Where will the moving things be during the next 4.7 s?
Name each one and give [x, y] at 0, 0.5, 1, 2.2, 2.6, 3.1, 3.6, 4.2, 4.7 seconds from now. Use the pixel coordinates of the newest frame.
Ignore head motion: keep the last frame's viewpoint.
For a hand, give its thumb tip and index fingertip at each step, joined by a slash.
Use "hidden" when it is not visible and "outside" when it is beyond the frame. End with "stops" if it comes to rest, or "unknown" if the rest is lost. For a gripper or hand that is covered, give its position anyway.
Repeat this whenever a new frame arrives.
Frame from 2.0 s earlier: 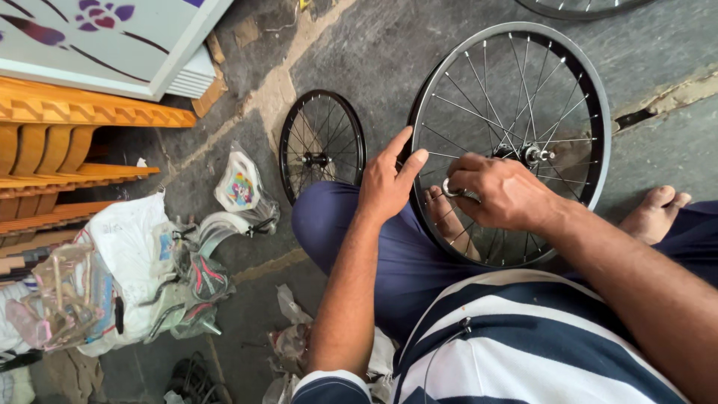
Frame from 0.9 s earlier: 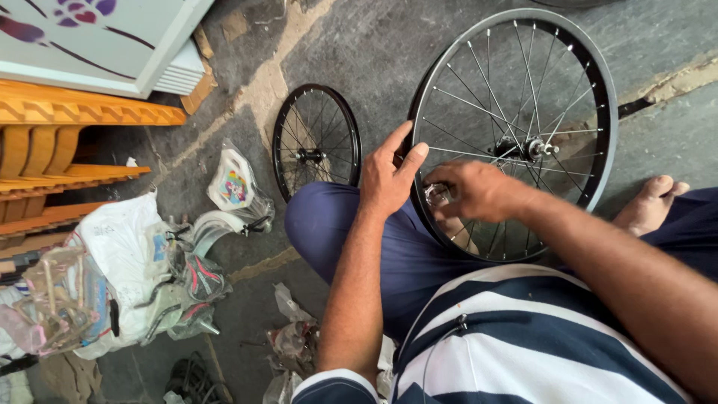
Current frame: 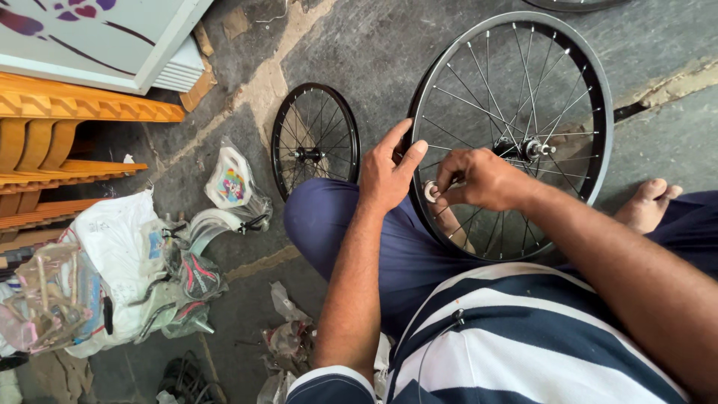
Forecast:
left hand: [425, 145]/[409, 123] [426, 145]/[410, 122] [424, 145]/[410, 121] [423, 143]/[409, 118] [425, 142]/[411, 118] [433, 112]/[423, 87] [420, 151]/[404, 124] stops
right hand: [436, 206]/[435, 185] [436, 208]/[438, 185] [435, 210]/[434, 183] [434, 209]/[434, 183] [436, 206]/[435, 179] [439, 205]/[437, 192] [428, 190]/[430, 186] [435, 207]/[424, 189] [437, 203]/[433, 188]

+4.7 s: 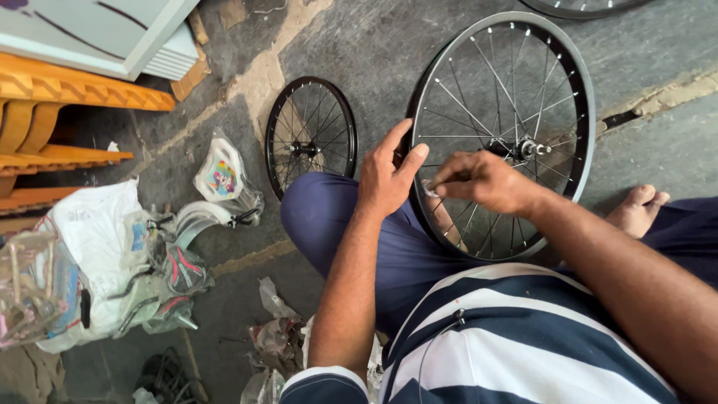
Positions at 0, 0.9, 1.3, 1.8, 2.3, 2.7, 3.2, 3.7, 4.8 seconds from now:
left hand: [425, 146]/[409, 120] [427, 144]/[410, 117] [426, 146]/[410, 118] [426, 146]/[409, 118] [423, 147]/[407, 122] [421, 147]/[404, 121] [420, 147]/[403, 120] [420, 147]/[403, 121] [409, 127]/[408, 114]

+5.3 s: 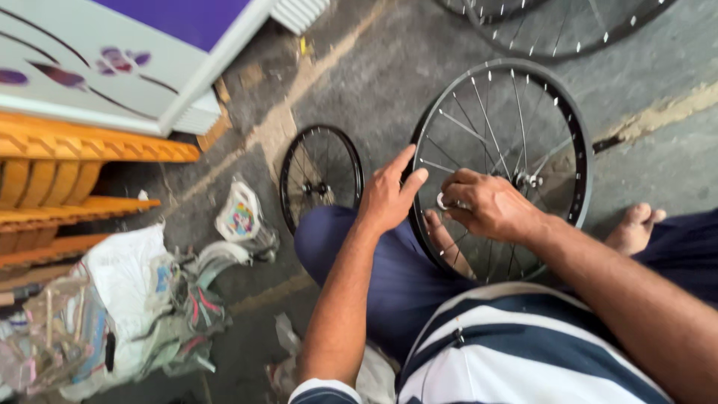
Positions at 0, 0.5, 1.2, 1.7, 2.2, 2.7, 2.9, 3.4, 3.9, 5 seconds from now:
small round metal spoke wrench: [444, 202] [428, 209] stops
right hand: [448, 214]/[446, 200] [430, 218]/[428, 205] [431, 230]/[427, 206] [435, 227]/[435, 209] [431, 231]/[432, 204] [431, 232]/[428, 204] [432, 229]/[436, 207] [433, 230]/[429, 203] [435, 224]/[428, 206] [428, 226]/[423, 204]

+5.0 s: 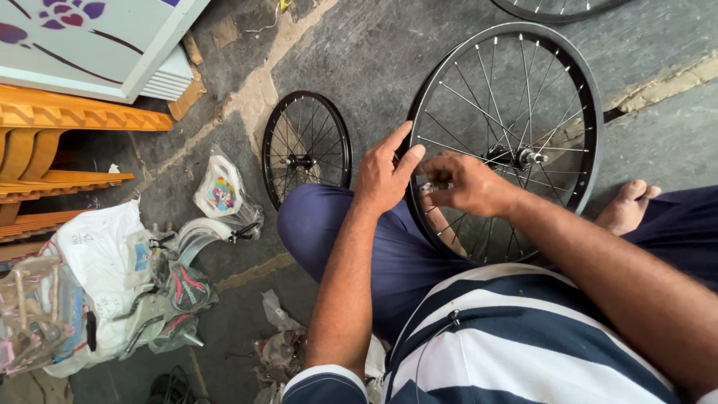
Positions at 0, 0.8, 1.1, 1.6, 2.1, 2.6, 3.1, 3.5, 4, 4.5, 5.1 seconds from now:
small round metal spoke wrench: [429, 187] [431, 189] [430, 188] [431, 182] [434, 185] [434, 214] [446, 222] [456, 206] [430, 186] [434, 193] [431, 197]
left hand: [423, 146]/[411, 121] [426, 147]/[413, 121] [426, 146]/[414, 120] [425, 146]/[412, 120] [416, 142]/[405, 120] [415, 140]/[404, 118] [416, 137]/[407, 118] [413, 130]/[410, 116] [417, 178]/[408, 162] [419, 147]/[412, 124] [424, 145]/[411, 126]
right hand: [427, 201]/[422, 178] [429, 198]/[433, 181] [430, 200]/[440, 181] [426, 199]/[424, 178] [437, 195]/[433, 181] [439, 222]/[439, 219] [452, 237]/[434, 215] [452, 219]/[454, 210] [430, 183]/[428, 180] [435, 208]/[429, 186] [437, 210]/[436, 195]

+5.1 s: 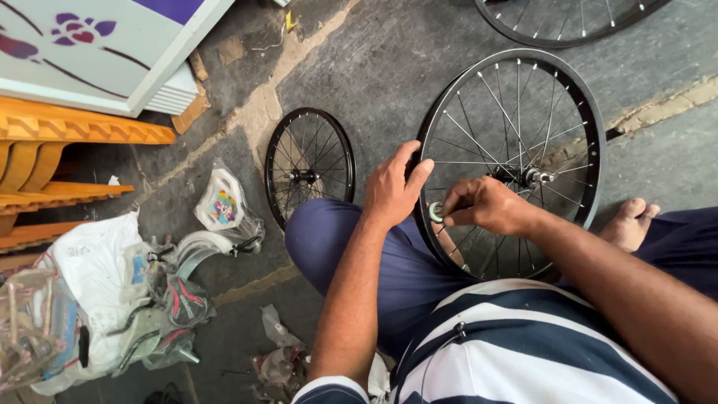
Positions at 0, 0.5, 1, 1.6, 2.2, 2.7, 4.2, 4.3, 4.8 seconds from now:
small round metal spoke wrench: [436, 212] [442, 213] [440, 212] [439, 214] [439, 215] [439, 215] [456, 160] [452, 167] [437, 195]
left hand: [430, 162]/[417, 143] [433, 162]/[421, 142] [433, 162]/[421, 142] [431, 165]/[418, 145] [430, 166]/[417, 144] [430, 165]/[418, 145] [429, 164]/[418, 144] [430, 167]/[418, 146] [430, 149]/[420, 127]
right hand: [442, 224]/[441, 210] [440, 228]/[442, 207] [439, 229]/[438, 205] [439, 232]/[434, 205] [436, 224]/[434, 207] [438, 226]/[442, 213] [456, 167]/[459, 157] [452, 173]/[456, 160] [441, 198]/[440, 189]

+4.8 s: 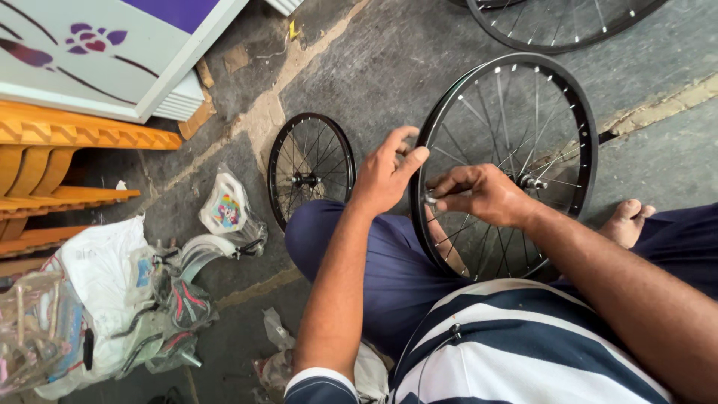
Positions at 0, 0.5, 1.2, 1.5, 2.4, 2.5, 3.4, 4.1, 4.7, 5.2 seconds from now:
left hand: [423, 154]/[413, 133] [426, 160]/[412, 132] [428, 161]/[413, 132] [429, 161]/[414, 130] [428, 162]/[415, 131] [429, 161]/[415, 130] [427, 155]/[413, 126] [423, 177]/[409, 149] [420, 167]/[411, 151] [420, 167]/[411, 149]
right hand: [435, 201]/[434, 193] [435, 214]/[441, 199] [437, 217]/[436, 199] [433, 219]/[431, 195] [436, 216]/[442, 199] [433, 219]/[435, 198] [432, 221]/[429, 198] [443, 215]/[440, 203] [431, 226]/[428, 205] [433, 222]/[427, 208]

